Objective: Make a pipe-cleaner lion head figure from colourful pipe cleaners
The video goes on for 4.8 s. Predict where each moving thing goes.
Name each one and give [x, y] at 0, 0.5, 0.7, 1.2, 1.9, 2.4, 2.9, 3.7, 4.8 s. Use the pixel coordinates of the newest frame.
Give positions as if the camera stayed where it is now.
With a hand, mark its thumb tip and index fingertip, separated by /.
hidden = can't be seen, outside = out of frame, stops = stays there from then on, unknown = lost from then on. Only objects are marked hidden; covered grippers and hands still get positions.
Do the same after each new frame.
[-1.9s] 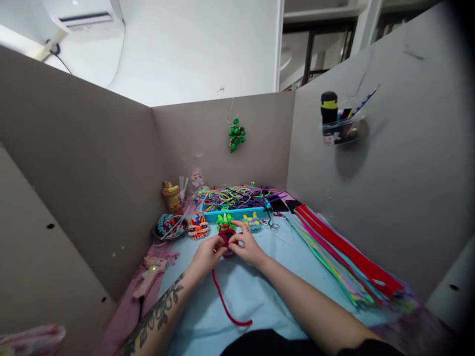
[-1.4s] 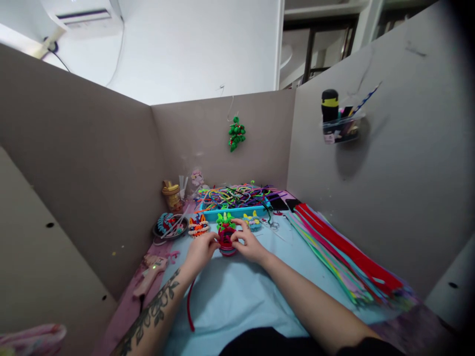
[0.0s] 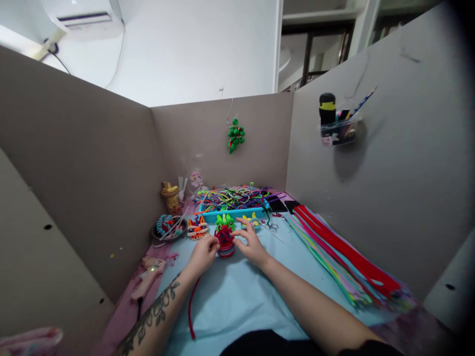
red and rainbow-striped pipe-cleaner figure: [225, 242] [227, 244] [227, 245] [216, 226] [228, 236] [211, 223] [224, 237] [229, 242] [231, 243]
left hand: [217, 245]/[218, 250] [220, 248]/[222, 251] [220, 248]/[222, 252] [210, 232]/[204, 236] [221, 243]/[220, 238] [205, 234]/[205, 234] [219, 244]/[222, 246] [221, 246]/[227, 246] [226, 250]/[227, 247]
right hand: [235, 240]/[231, 237] [231, 240]/[232, 241] [233, 236]/[233, 238] [236, 237]/[239, 224] [229, 250]/[233, 224] [238, 233]/[242, 216] [229, 246]/[225, 240] [231, 244]/[229, 247] [233, 247]/[226, 248]

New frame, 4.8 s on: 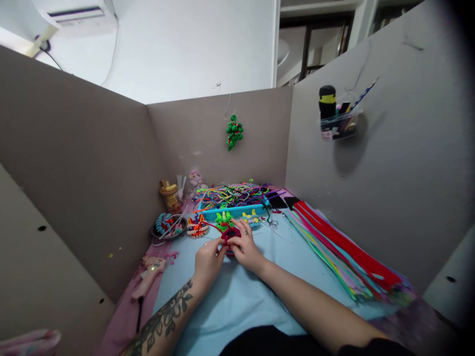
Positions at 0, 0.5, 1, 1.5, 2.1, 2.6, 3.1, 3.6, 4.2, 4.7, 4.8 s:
left hand: [226, 248]/[227, 245] [225, 247]/[223, 246] [230, 253]/[233, 252] [231, 257]/[235, 258] [230, 254]/[235, 256] [226, 248]/[227, 246] [223, 242]/[220, 240] [224, 242]/[226, 238] [227, 245]/[229, 245] [222, 236]/[220, 241] [223, 237]/[221, 241]

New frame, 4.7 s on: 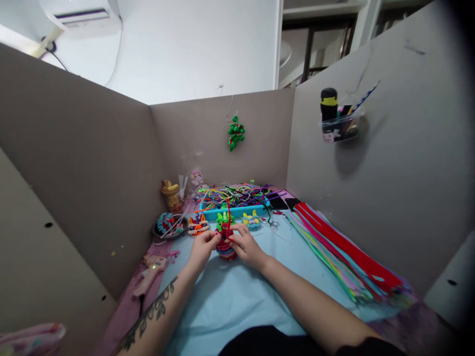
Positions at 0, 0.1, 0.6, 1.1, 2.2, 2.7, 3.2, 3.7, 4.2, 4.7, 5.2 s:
left hand: [223, 236]/[220, 240] [224, 236]/[222, 241] [220, 235]/[219, 240] [221, 238]/[221, 241] [226, 243]/[229, 243] [227, 245]/[229, 246] [221, 239]/[222, 244] [219, 238]/[219, 242] [221, 240]/[222, 237] [223, 242]/[225, 244] [225, 241]/[226, 244]
right hand: [231, 243]/[225, 244] [230, 244]/[225, 241] [233, 242]/[225, 246] [229, 247]/[224, 246] [234, 236]/[235, 237] [235, 235]/[239, 240] [236, 239]/[236, 243] [236, 241]/[235, 244] [234, 242]/[232, 244] [235, 242]/[234, 243] [236, 242]/[231, 235]

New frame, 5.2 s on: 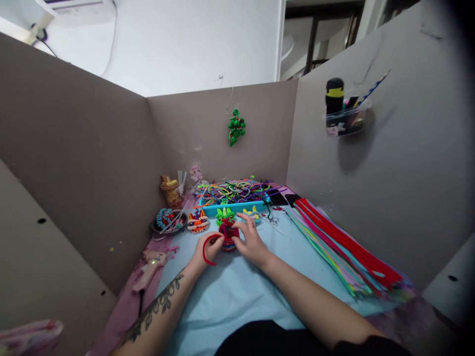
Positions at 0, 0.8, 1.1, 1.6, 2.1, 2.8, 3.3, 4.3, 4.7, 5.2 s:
right hand: [235, 238]/[230, 231] [232, 240]/[230, 244] [233, 242]/[230, 245] [233, 239]/[230, 242] [234, 238]/[232, 240] [233, 237]/[227, 237] [233, 240]/[228, 242] [232, 236]/[231, 239] [229, 249]/[230, 251] [230, 251]/[223, 251]

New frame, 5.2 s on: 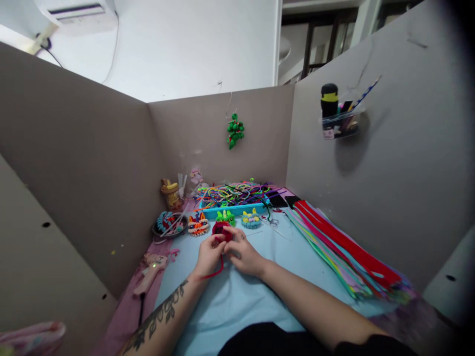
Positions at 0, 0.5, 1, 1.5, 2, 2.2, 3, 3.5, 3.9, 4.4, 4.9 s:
red and rainbow-striped pipe-cleaner figure: [221, 233] [228, 234] [230, 236] [229, 239] [231, 245] [230, 244] [232, 242] [232, 243] [226, 239] [222, 236] [216, 232]
left hand: [228, 243]/[226, 239] [225, 245]/[223, 234] [225, 243]/[227, 242] [224, 244]/[227, 248] [224, 248]/[227, 241] [226, 245]/[227, 242] [225, 241]/[227, 241] [227, 243]/[228, 245] [220, 238]/[222, 239] [212, 234]/[213, 240] [209, 236]/[211, 238]
right hand: [230, 254]/[223, 254] [232, 241]/[228, 243] [234, 239]/[231, 241] [233, 242]/[233, 245] [236, 240]/[237, 243] [237, 239]/[233, 238] [238, 237]/[235, 232] [238, 235]/[236, 238] [240, 231]/[236, 227] [238, 224]/[236, 221] [218, 237]/[207, 222]

